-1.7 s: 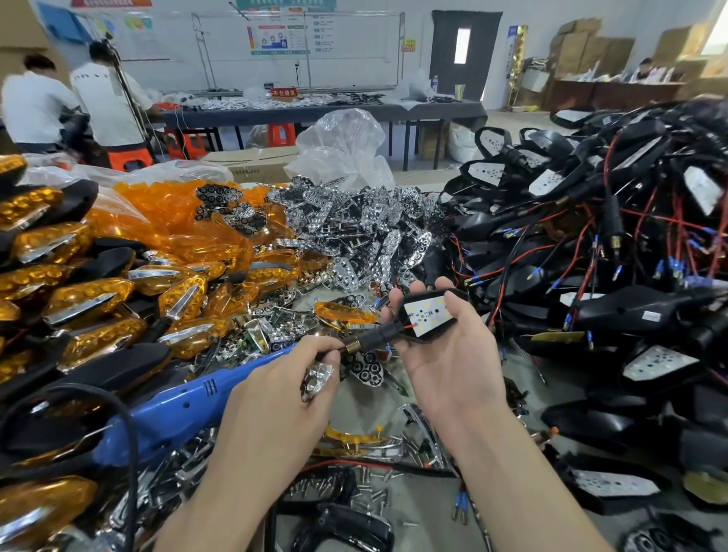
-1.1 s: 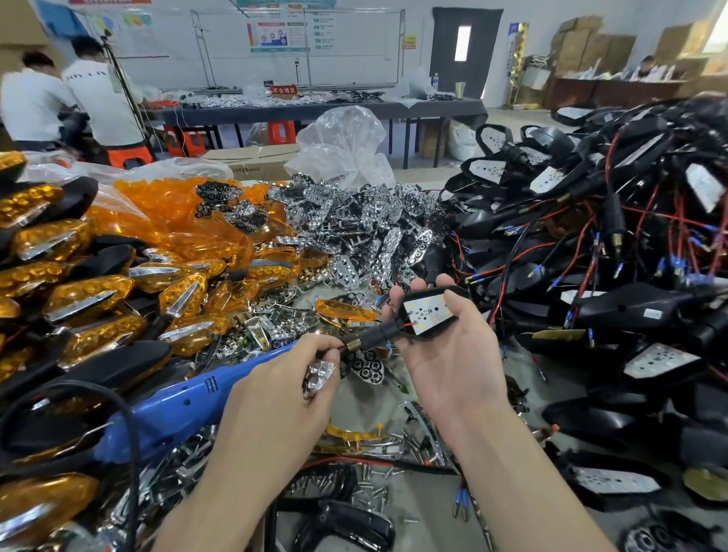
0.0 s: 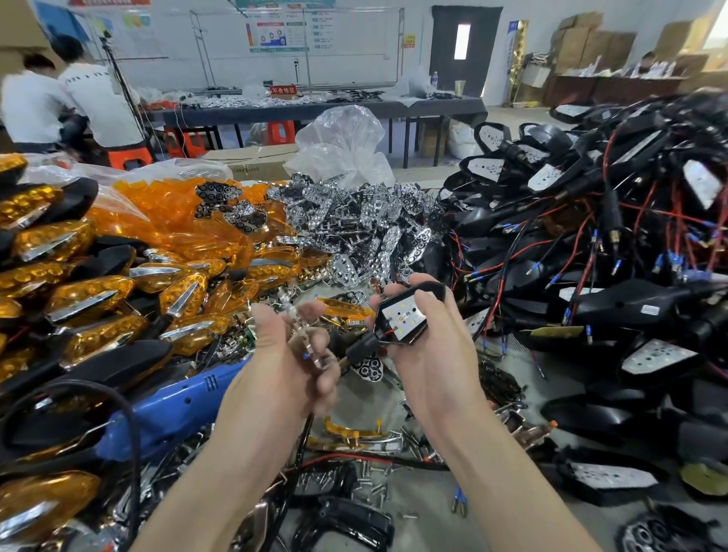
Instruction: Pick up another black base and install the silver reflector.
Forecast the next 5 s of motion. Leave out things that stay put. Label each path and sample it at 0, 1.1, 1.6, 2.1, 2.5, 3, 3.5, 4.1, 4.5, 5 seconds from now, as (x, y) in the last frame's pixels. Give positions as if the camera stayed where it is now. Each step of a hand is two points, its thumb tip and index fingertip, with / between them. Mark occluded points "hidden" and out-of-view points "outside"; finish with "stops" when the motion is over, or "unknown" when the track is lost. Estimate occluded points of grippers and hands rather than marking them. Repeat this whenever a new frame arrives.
black lamp base with white LED board and cable: (404, 315) (360, 321) (376, 314) (379, 343) (381, 353) (387, 350) (382, 327) (395, 334) (387, 330) (382, 350)
silver reflector insert: (305, 338) (345, 365) (358, 338) (359, 340) (362, 342) (379, 332) (361, 331) (355, 333) (359, 337) (373, 328)
left hand: (256, 297)/(327, 315) (333, 370)/(359, 364) (335, 350)/(358, 301) (340, 352)/(348, 296) (344, 356)/(366, 308) (337, 349)/(354, 308) (368, 371)/(360, 347) (375, 372)/(363, 318) (381, 378)/(369, 322) (374, 359)/(365, 308)
right hand: (409, 294)/(404, 281) (353, 323)/(334, 320) (360, 313)/(348, 301) (353, 317)/(351, 305) (364, 322)/(345, 310) (388, 307)/(374, 301) (367, 316)/(351, 300) (388, 304)/(380, 270) (378, 311)/(364, 287) (389, 295)/(356, 298)

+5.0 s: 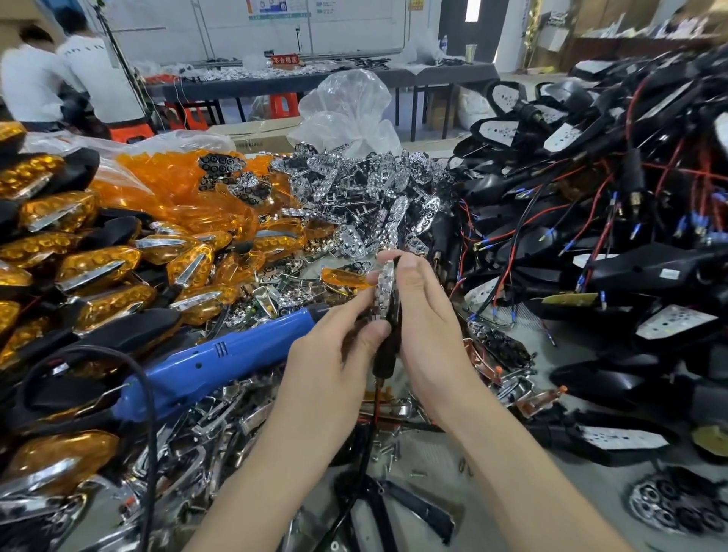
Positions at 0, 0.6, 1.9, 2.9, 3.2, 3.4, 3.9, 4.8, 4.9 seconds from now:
black lamp base with white LED board and cable: (394, 313) (397, 315) (408, 318) (392, 302) (397, 305) (406, 301) (397, 301) stops
silver reflector insert: (384, 291) (383, 288) (400, 302) (373, 298) (341, 291) (350, 298) (364, 294) stops
left hand: (385, 322)/(376, 272) (385, 313)/(382, 312) (386, 326)/(395, 322) (393, 327)/(370, 287) (365, 327)/(348, 281) (373, 340)/(356, 294) (384, 343)/(376, 285) (389, 332)/(400, 301) (382, 335)/(379, 287)
right hand: (401, 257)/(366, 261) (403, 256)/(373, 261) (403, 267)/(377, 272) (397, 264)/(363, 269) (410, 261)/(379, 262) (419, 255)/(386, 256) (408, 252)/(373, 247) (405, 245)/(365, 248) (410, 246)/(368, 245)

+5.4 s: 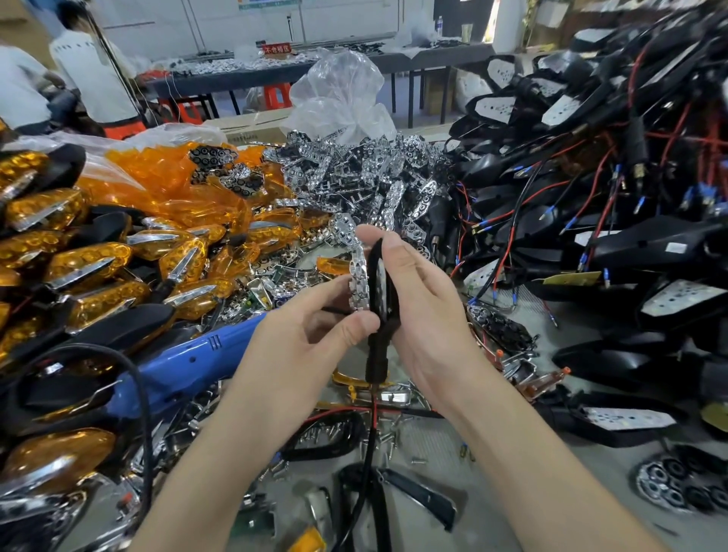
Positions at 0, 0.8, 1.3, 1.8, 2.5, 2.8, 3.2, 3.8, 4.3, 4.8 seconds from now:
black lamp base with white LED board and cable: (381, 293) (389, 299) (394, 303) (405, 302) (412, 307) (414, 308) (412, 309) (406, 309) (424, 300) (431, 293)
silver reflector insert: (359, 279) (371, 285) (376, 288) (388, 289) (400, 296) (404, 297) (406, 297) (399, 297) (420, 288) (428, 281)
left hand: (380, 322)/(381, 284) (380, 310)/(365, 273) (389, 310)/(363, 274) (381, 307)/(378, 302) (390, 306)/(383, 315) (395, 305)/(389, 311) (390, 305)/(394, 319) (386, 314)/(404, 320) (392, 313)/(409, 309) (405, 311)/(412, 317)
right hand: (385, 236)/(348, 235) (388, 244)/(354, 250) (391, 247)/(358, 257) (402, 244)/(370, 251) (402, 256)/(385, 253) (411, 247)/(392, 257) (406, 246)/(400, 262) (406, 245)/(395, 263) (431, 236)/(424, 248) (448, 231)/(434, 241)

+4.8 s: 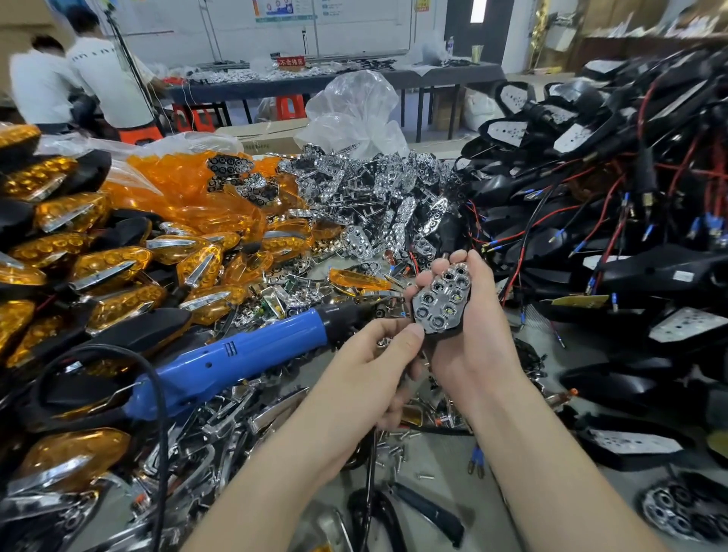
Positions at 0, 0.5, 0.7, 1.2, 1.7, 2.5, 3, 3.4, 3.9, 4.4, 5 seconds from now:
black lamp base with white LED board and cable: (444, 310) (436, 314) (424, 314) (412, 311) (415, 307) (416, 308) (412, 306) (406, 314) (407, 321) (404, 325) (404, 333)
silver reflector insert: (441, 298) (430, 303) (410, 308) (396, 307) (387, 285) (374, 303) (394, 316) (385, 312) (389, 316) (386, 320) (387, 322)
left hand: (419, 327)/(425, 333) (408, 321)/(413, 317) (427, 326)/(417, 310) (412, 319)/(400, 298) (402, 303)/(394, 277) (377, 313)/(371, 279) (397, 347)/(400, 341) (389, 341)/(397, 331) (388, 341)/(397, 337) (383, 341)/(394, 341) (383, 340)/(392, 340)
right hand: (462, 250)/(448, 260) (455, 254)/(435, 267) (431, 262)/(410, 277) (410, 258)/(384, 276) (431, 253)/(389, 250) (423, 263)/(402, 244) (415, 259)/(388, 249) (400, 262)/(373, 260) (390, 266)/(369, 272) (387, 271)/(369, 278) (386, 274)/(365, 283)

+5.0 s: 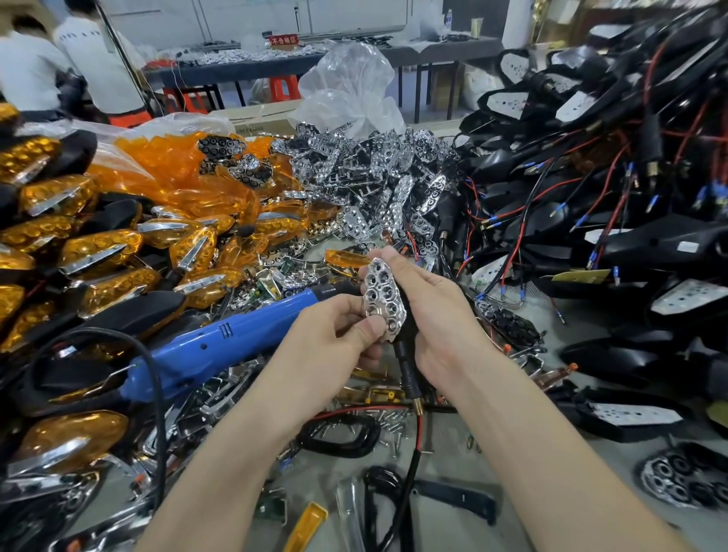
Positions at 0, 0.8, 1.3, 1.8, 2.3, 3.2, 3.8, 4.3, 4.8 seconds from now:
black lamp base with white LED board and cable: (400, 310) (401, 303) (402, 307) (405, 306) (409, 314) (409, 318) (403, 317) (399, 318) (416, 285)
silver reflector insert: (383, 299) (382, 300) (385, 302) (388, 300) (396, 304) (396, 306) (393, 306) (389, 305) (373, 288)
left hand: (380, 318)/(389, 317) (385, 321)/(392, 339) (385, 322)/(401, 341) (386, 321)/(401, 342) (398, 327)/(407, 348) (399, 322)/(418, 341) (389, 319)/(405, 346) (392, 318)/(400, 346) (385, 313)/(401, 325)
right hand: (381, 249)/(360, 260) (386, 246)/(361, 259) (383, 251)/(365, 260) (386, 249)/(368, 258) (389, 250)/(364, 265) (391, 254)/(366, 266) (390, 256)/(364, 267) (395, 255)/(369, 266) (414, 229)/(384, 234)

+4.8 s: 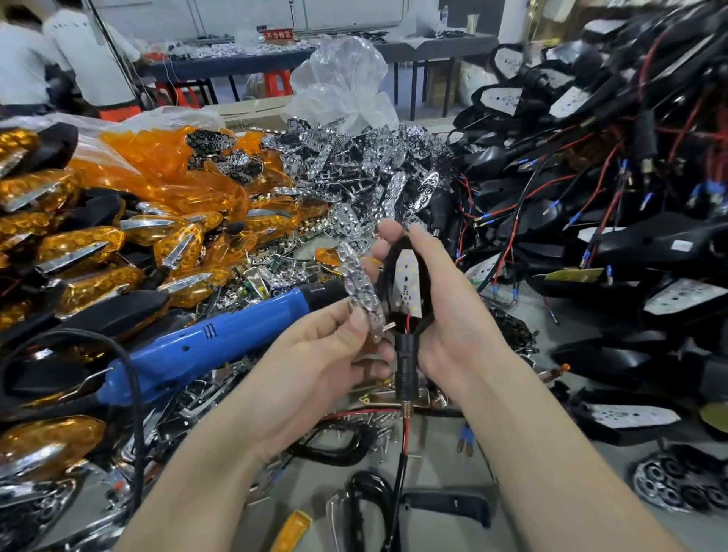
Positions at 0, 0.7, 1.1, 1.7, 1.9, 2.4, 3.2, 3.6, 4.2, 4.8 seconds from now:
black lamp base with white LED board and cable: (406, 285) (423, 278) (423, 281) (435, 280) (438, 281) (436, 281) (463, 266) (523, 212) outside hidden
silver reflector insert: (361, 288) (316, 269) (320, 269) (330, 266) (331, 266) (352, 284) (346, 356) (399, 260) outside (344, 111)
left hand: (373, 314)/(389, 327) (325, 287)/(340, 296) (327, 285)/(339, 297) (331, 280)/(359, 286) (339, 279)/(350, 289) (371, 319)/(380, 307) (407, 381)/(396, 368) (477, 276)/(451, 307) outside (390, 124)/(408, 134)
right hand: (404, 227)/(373, 232) (427, 213)/(399, 209) (426, 214)/(398, 208) (440, 218)/(422, 213) (445, 221)/(429, 216) (443, 222)/(430, 219) (462, 242)/(473, 218) (525, 181)/(539, 155) outside (588, 97)/(583, 78)

